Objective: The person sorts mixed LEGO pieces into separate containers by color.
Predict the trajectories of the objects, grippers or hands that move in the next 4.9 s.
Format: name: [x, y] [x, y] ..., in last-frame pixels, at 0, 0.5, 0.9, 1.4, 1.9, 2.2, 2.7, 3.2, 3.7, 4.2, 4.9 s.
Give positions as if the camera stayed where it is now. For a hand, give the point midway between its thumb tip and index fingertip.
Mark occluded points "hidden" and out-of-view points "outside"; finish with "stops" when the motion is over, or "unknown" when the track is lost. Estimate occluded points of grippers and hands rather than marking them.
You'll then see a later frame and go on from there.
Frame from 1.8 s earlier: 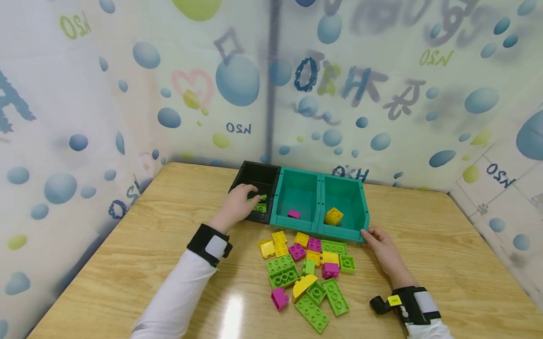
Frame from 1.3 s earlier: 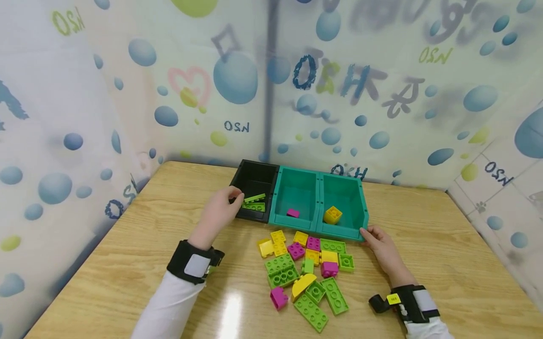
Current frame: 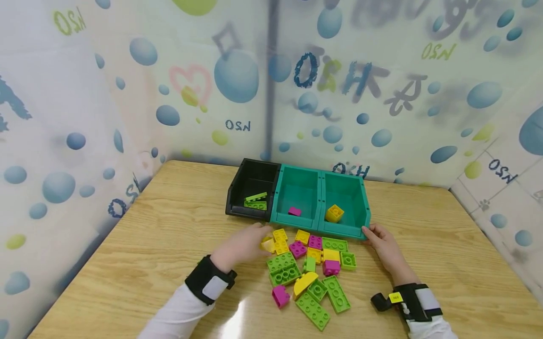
small yellow brick: [268, 245] [268, 247] [268, 246] [268, 247] [267, 244] [266, 236] [272, 228] [297, 217] [318, 212] [327, 217] hidden
left hand: [270, 243] [271, 248] [268, 247] [267, 249] [266, 244] [265, 239] [274, 232] [296, 219] [316, 213] [325, 221] [334, 222]

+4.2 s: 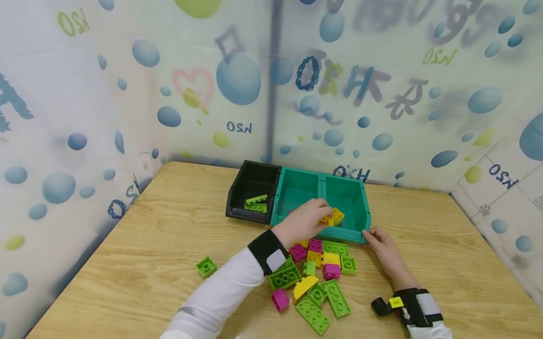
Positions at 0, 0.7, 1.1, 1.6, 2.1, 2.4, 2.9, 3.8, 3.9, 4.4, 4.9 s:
left hand: [326, 224] [335, 225] [334, 226] [333, 232] [332, 237] [320, 238] [291, 242] [239, 261] [234, 264] [220, 272] [214, 262]

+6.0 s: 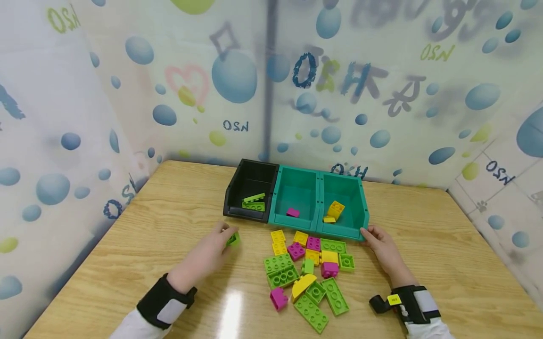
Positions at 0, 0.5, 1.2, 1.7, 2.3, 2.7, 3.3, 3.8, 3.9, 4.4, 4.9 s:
green square brick: [233, 239] [241, 212] [249, 196] [250, 191] stops
left hand: [229, 240] [239, 211] [244, 193] [244, 187] [247, 190] [256, 192] [269, 210] [272, 225] [272, 228] [276, 246] [276, 252]

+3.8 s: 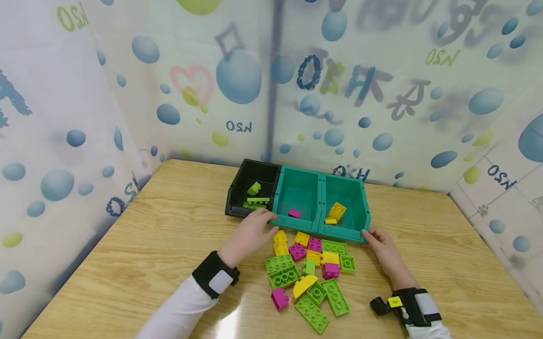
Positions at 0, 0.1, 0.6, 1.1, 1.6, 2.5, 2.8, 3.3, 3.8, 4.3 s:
left hand: [274, 225] [275, 229] [278, 246] [278, 252] [277, 255] [278, 254] [279, 259] [278, 262] [277, 263] [276, 253]

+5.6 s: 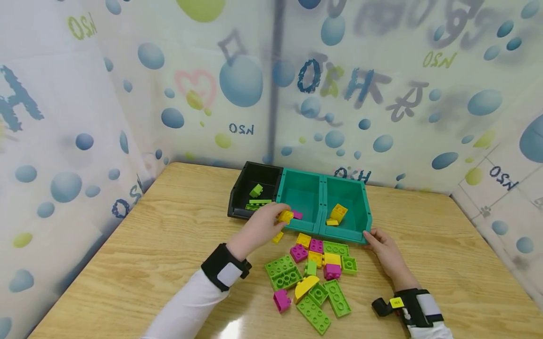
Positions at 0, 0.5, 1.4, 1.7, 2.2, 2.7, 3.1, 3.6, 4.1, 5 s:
yellow square brick: [285, 217] [319, 209] hidden hidden hidden [332, 218] stops
left hand: [285, 218] [318, 210] [335, 218] [333, 222] [337, 227] [323, 223] [300, 221] [289, 227] [287, 241] [282, 249]

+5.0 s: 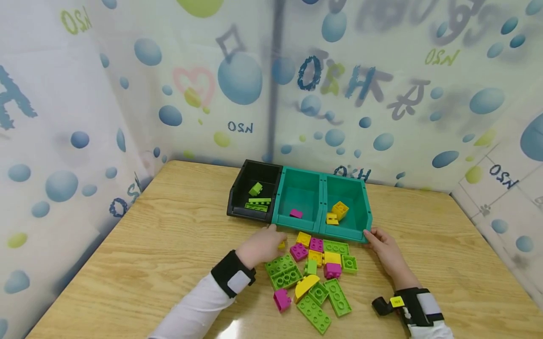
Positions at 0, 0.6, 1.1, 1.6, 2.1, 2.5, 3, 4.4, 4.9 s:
yellow square brick: [282, 245] [281, 245] [282, 242] [284, 238] [285, 232] [283, 227] [283, 221] [340, 215] [340, 218]
left hand: [281, 248] [278, 247] [279, 244] [281, 239] [284, 233] [282, 229] [283, 222] [339, 215] [338, 217]

